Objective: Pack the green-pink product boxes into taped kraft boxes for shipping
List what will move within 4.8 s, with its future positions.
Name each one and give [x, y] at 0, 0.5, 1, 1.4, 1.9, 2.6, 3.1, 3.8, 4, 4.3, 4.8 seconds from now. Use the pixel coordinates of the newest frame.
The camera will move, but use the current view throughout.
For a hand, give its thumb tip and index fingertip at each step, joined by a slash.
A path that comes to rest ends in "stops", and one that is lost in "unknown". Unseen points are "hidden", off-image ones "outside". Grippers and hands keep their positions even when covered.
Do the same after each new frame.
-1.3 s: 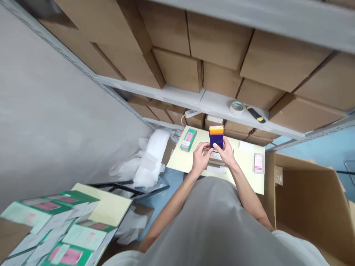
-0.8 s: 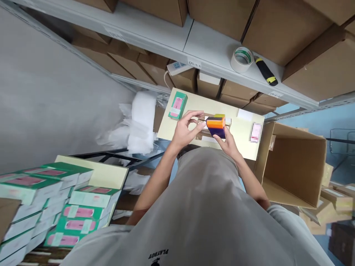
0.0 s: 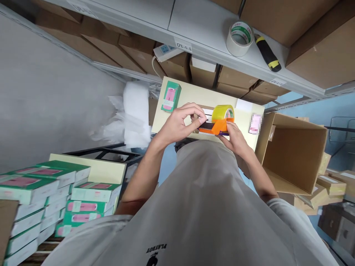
orange and blue tape dispenser: [219, 123] [216, 127] [218, 128] [218, 129] [216, 127] [219, 117] [214, 116] [212, 116] [212, 118] [213, 117] [215, 117]
left hand: [207, 119]/[205, 122] [207, 119]/[204, 121] [205, 134]/[201, 130] [204, 139]/[198, 135] [202, 138]/[199, 137] [185, 110]/[182, 114] [185, 114]/[184, 116] [194, 117]/[193, 117] stops
right hand: [215, 136]/[216, 127] [212, 141]/[215, 132] [213, 142]/[214, 132] [215, 139]/[214, 135] [213, 139]/[212, 135] [221, 124]/[225, 125] [214, 120]/[220, 122] [210, 123]/[216, 123] stops

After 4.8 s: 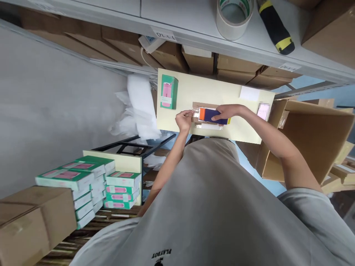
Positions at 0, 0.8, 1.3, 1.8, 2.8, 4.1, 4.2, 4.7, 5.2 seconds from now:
orange and blue tape dispenser: [213, 115] [234, 117] [250, 120] [251, 122] [240, 123] stops
small kraft box: [206, 117] [206, 117] [206, 117] [206, 117] [206, 117] [204, 118] [205, 116] [206, 102] [205, 113]
left hand: [192, 111]/[192, 112] [192, 111]/[192, 111] [193, 111]/[192, 111] [193, 111]/[191, 110] [192, 112]/[191, 112] [191, 113]/[190, 113] [190, 114]/[189, 112] [185, 118]/[187, 111] [187, 110]/[190, 106]
right hand: [208, 124]/[217, 123] [229, 124]/[232, 122] [243, 128]/[250, 128] [250, 128]/[251, 126] [235, 128]/[237, 124] [219, 117]/[223, 114] [220, 117]/[224, 115] [217, 122]/[220, 121] [216, 116]/[217, 119]

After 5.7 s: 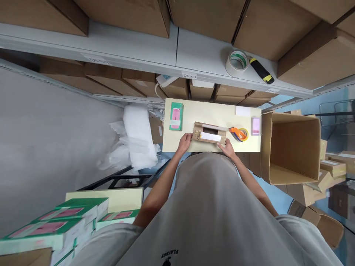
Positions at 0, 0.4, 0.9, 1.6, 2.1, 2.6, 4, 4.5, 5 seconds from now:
small kraft box: [210, 134] [209, 132] [209, 132] [213, 132] [218, 133] [199, 158] outside outside outside
left hand: [192, 131]/[192, 135] [195, 132]/[196, 131] [197, 143]/[201, 131] [197, 137]/[197, 129] [196, 141]/[193, 132] [178, 165]/[171, 159] unknown
right hand: [217, 142]/[221, 138] [222, 134]/[223, 130] [219, 134]/[226, 122] [226, 137]/[231, 135] [229, 135]/[229, 134] [219, 141]/[219, 139] outside/[88, 249] [103, 238]/[112, 227] [61, 261]/[81, 243]

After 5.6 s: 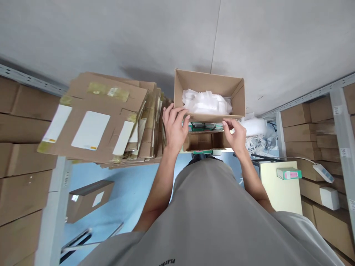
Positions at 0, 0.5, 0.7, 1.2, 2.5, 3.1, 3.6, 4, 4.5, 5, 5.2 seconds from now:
small kraft box: [206, 141] [206, 141] [206, 141] [206, 141] [204, 145] [208, 148] [208, 148] [208, 148] [208, 148] [205, 143] [205, 144]
bunch of white foam strips: hidden [211, 106] [205, 107] [200, 100] [204, 145] [203, 143] [203, 143] hidden hidden hidden hidden
bunch of white foam strips: hidden hidden hidden hidden hidden [215, 104] [217, 105] [214, 124] [208, 143] [204, 143] [201, 144]
left hand: [189, 116]/[190, 112] [187, 119]/[192, 118] [187, 120]/[191, 119] [204, 131]/[185, 102] [195, 149]/[201, 140] [201, 121]/[205, 113] [202, 115]/[205, 110] [209, 132]/[203, 108] [202, 147]/[203, 140] [203, 159]/[207, 154] [203, 158]/[208, 156]
right hand: [224, 122]/[221, 122] [205, 113]/[205, 101] [205, 109]/[204, 106] [219, 116]/[219, 119] [211, 142]/[213, 138] [218, 108]/[216, 105] [222, 103]/[220, 101] [228, 129]/[222, 126] [217, 140]/[215, 140] [217, 138]/[215, 140] [207, 148]/[204, 143]

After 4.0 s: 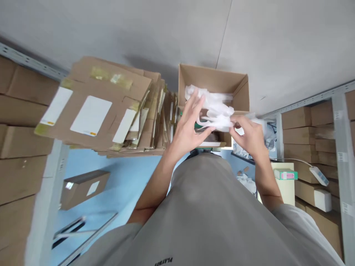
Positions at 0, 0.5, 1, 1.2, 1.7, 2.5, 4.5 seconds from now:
small kraft box: [216, 140] [216, 140] [207, 135] [207, 137] [207, 136] [230, 154] [284, 205]
bunch of white foam strips: [217, 118] [209, 139] [205, 139] [201, 139] [204, 137] [224, 154] [290, 208]
left hand: [212, 125]/[208, 100] [203, 142]/[203, 135] [202, 154]/[207, 150] [203, 153]/[207, 152] [194, 142]/[193, 141] [205, 145]/[202, 144] [285, 179]/[283, 174]
right hand: [231, 124]/[225, 121] [217, 136]/[215, 136] [218, 134]/[215, 136] [207, 143]/[204, 139] [223, 139]/[223, 138] [240, 170]/[238, 175] [294, 232]/[288, 229]

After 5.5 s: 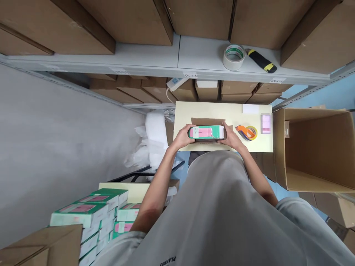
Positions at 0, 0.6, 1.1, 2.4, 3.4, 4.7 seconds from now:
small kraft box: [208, 135] [208, 135] [208, 134] [131, 201] outside outside
green-pink product box: [207, 132] [209, 134] [208, 135] [129, 204] outside outside
left hand: [193, 140]/[197, 128] [197, 138]/[202, 130] [190, 135]/[186, 127] [121, 224]/[124, 224] outside outside
right hand: [218, 142]/[220, 122] [220, 137]/[216, 130] [227, 135]/[227, 129] [149, 179]/[162, 173] outside outside

